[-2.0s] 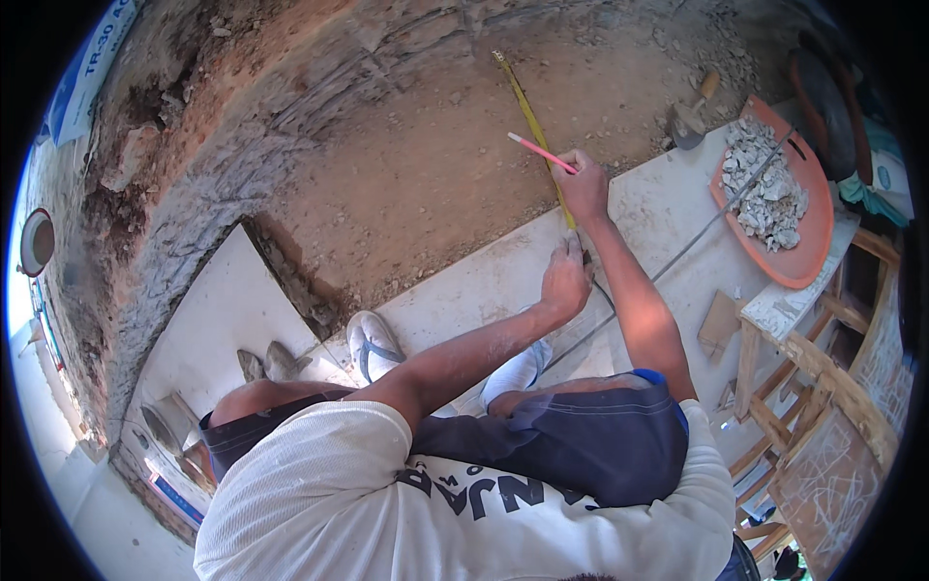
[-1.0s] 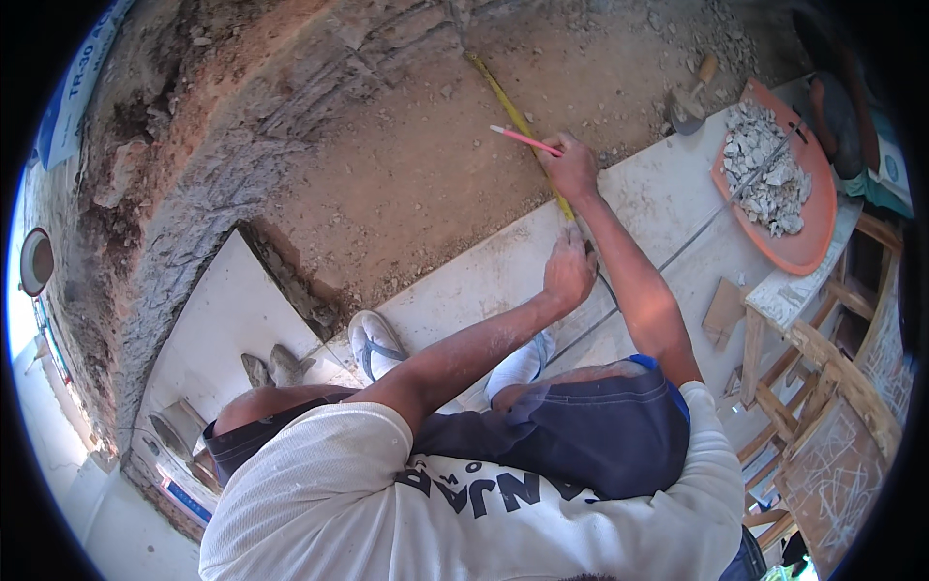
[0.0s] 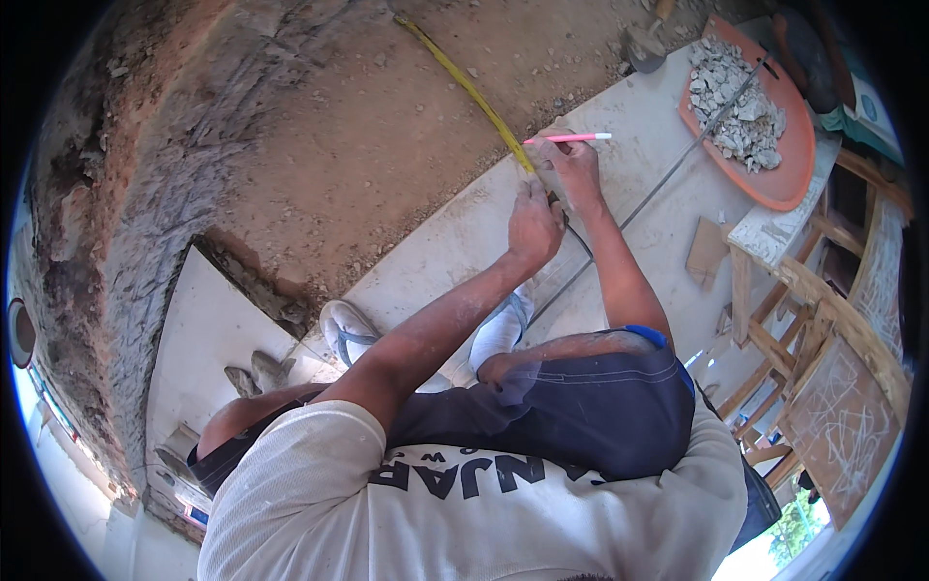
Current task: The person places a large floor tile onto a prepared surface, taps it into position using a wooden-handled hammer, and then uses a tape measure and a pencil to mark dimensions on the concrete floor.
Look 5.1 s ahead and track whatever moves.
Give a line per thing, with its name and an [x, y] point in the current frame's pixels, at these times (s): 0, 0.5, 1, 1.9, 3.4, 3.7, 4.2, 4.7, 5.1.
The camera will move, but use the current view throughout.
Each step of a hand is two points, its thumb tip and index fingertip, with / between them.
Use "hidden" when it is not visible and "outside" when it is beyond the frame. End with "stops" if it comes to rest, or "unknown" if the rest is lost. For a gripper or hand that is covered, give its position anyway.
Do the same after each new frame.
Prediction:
yellow tape measure: [486, 109] [485, 109] [485, 109] [485, 107] [268, 317] [275, 306] [277, 290] [302, 268] [310, 263]
pink pencil: [570, 138] [555, 152] [552, 156] [557, 158] [386, 249] [410, 240] [433, 251] [430, 251] [423, 248]
left hand: [553, 205]/[536, 182] [553, 209]/[546, 185] [556, 217]/[546, 188] [557, 214]/[546, 184] [318, 377]/[330, 384] [338, 358]/[344, 361] [325, 331]/[338, 336] [354, 321]/[355, 322] [358, 308]/[360, 310]
right hand: [542, 143]/[537, 142] [528, 156]/[528, 151] [525, 156]/[528, 152] [531, 153]/[533, 149] [363, 268]/[364, 261] [383, 255]/[385, 247] [406, 262]/[409, 256] [400, 261]/[403, 255] [396, 258]/[399, 252]

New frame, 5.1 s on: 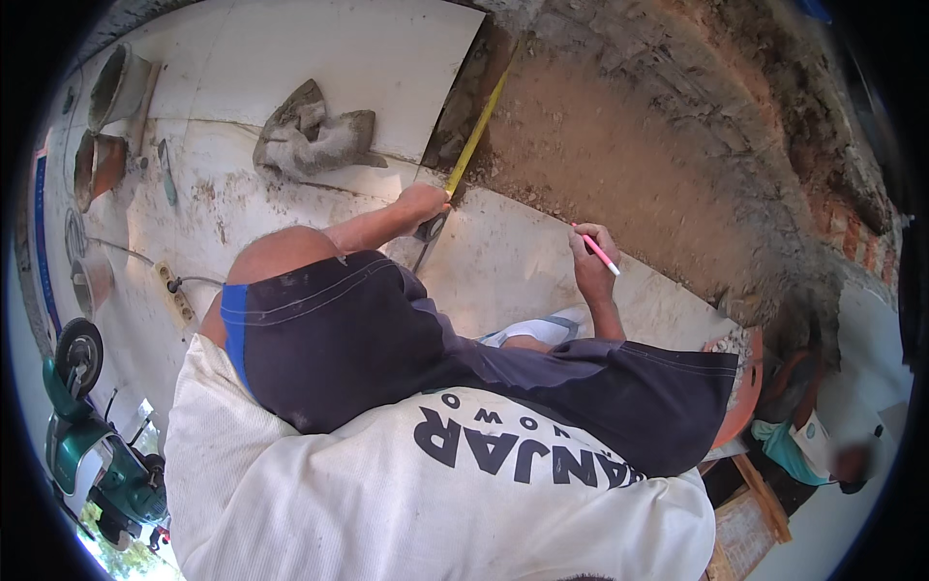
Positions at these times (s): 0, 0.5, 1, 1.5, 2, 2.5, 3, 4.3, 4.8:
pink pencil: [598, 251] [557, 164] [496, 106] [497, 104] [497, 105] [502, 107] [506, 110] [504, 173] [499, 178]
left hand: [449, 207]/[442, 209] [447, 204]/[438, 208] [452, 206]/[444, 212] [463, 233]/[441, 189] [465, 231]/[452, 189] stops
right hand: [575, 233]/[579, 232] [532, 147]/[531, 154] [478, 118]/[491, 134] [479, 119]/[491, 131] [481, 120]/[491, 132] [484, 120]/[494, 134] [488, 124]/[497, 137] [482, 177]/[484, 176] [479, 181]/[480, 178]

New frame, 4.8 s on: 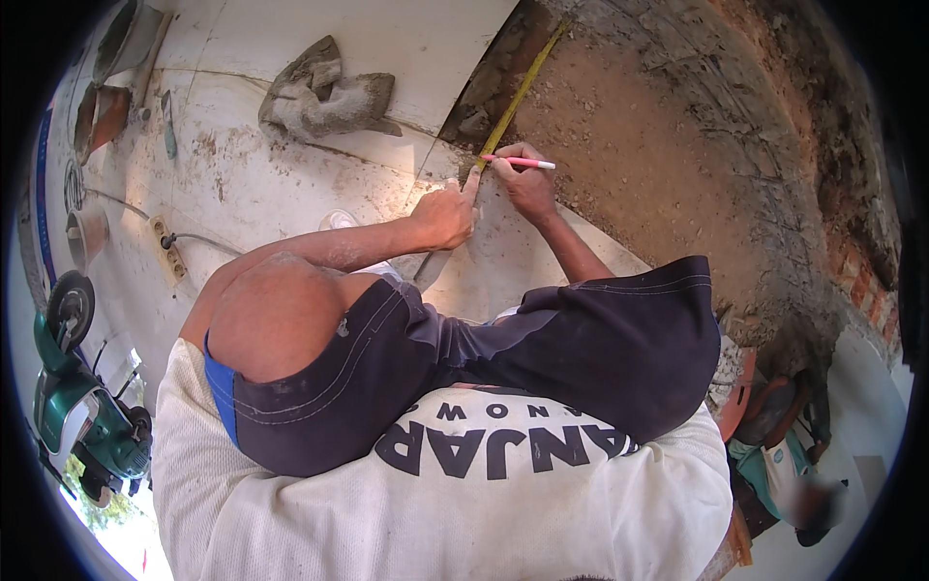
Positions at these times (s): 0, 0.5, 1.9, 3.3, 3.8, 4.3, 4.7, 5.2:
yellow tape measure: [505, 119] [506, 119] [509, 113] [682, 255] [673, 246] [672, 251] [668, 255] [703, 243]
pink pencil: [518, 161] [517, 161] [559, 163] [678, 354] [670, 356] [669, 354] [672, 350] [690, 325]
left hand: [473, 216]/[467, 169] [469, 219]/[468, 168] [459, 222]/[467, 169] [633, 318]/[642, 285] [632, 318]/[638, 285] [635, 317]/[643, 283] [633, 318]/[641, 285] [606, 277]/[640, 252]
right hand: [497, 161]/[499, 158] [497, 161]/[498, 160] [536, 155]/[540, 157] [681, 340]/[681, 338] [674, 341]/[674, 340] [673, 341]/[673, 340] [674, 335]/[675, 335] [692, 313]/[693, 312]

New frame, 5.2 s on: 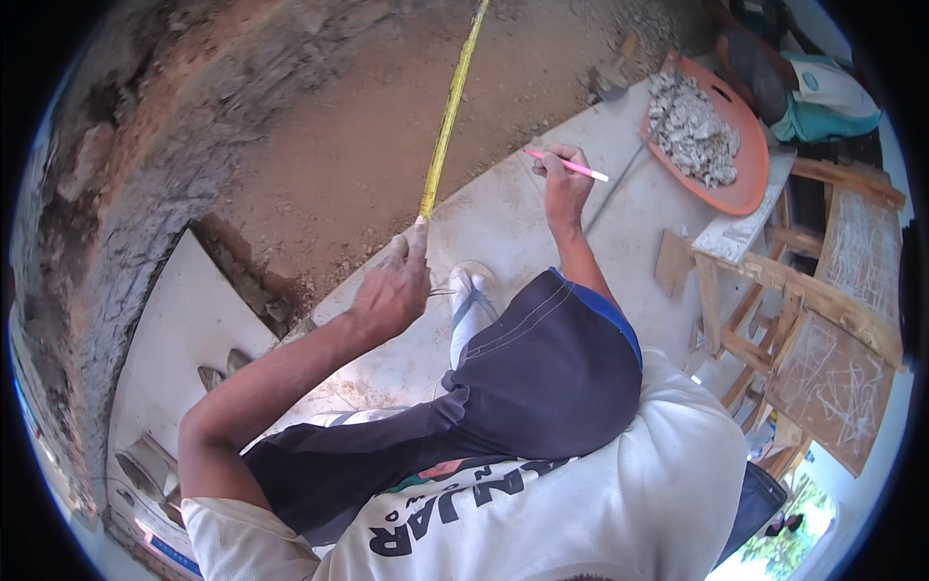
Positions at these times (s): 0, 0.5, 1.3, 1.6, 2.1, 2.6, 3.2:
yellow tape measure: [446, 131] [118, 173] hidden hidden hidden outside outside
pink pencil: [568, 164] [664, 64] hidden hidden hidden [127, 574] [124, 552]
left hand: [427, 271]/[419, 221] [223, 404]/[170, 335] unknown
right hand: [553, 157]/[554, 153] [621, 41]/[620, 34] unknown

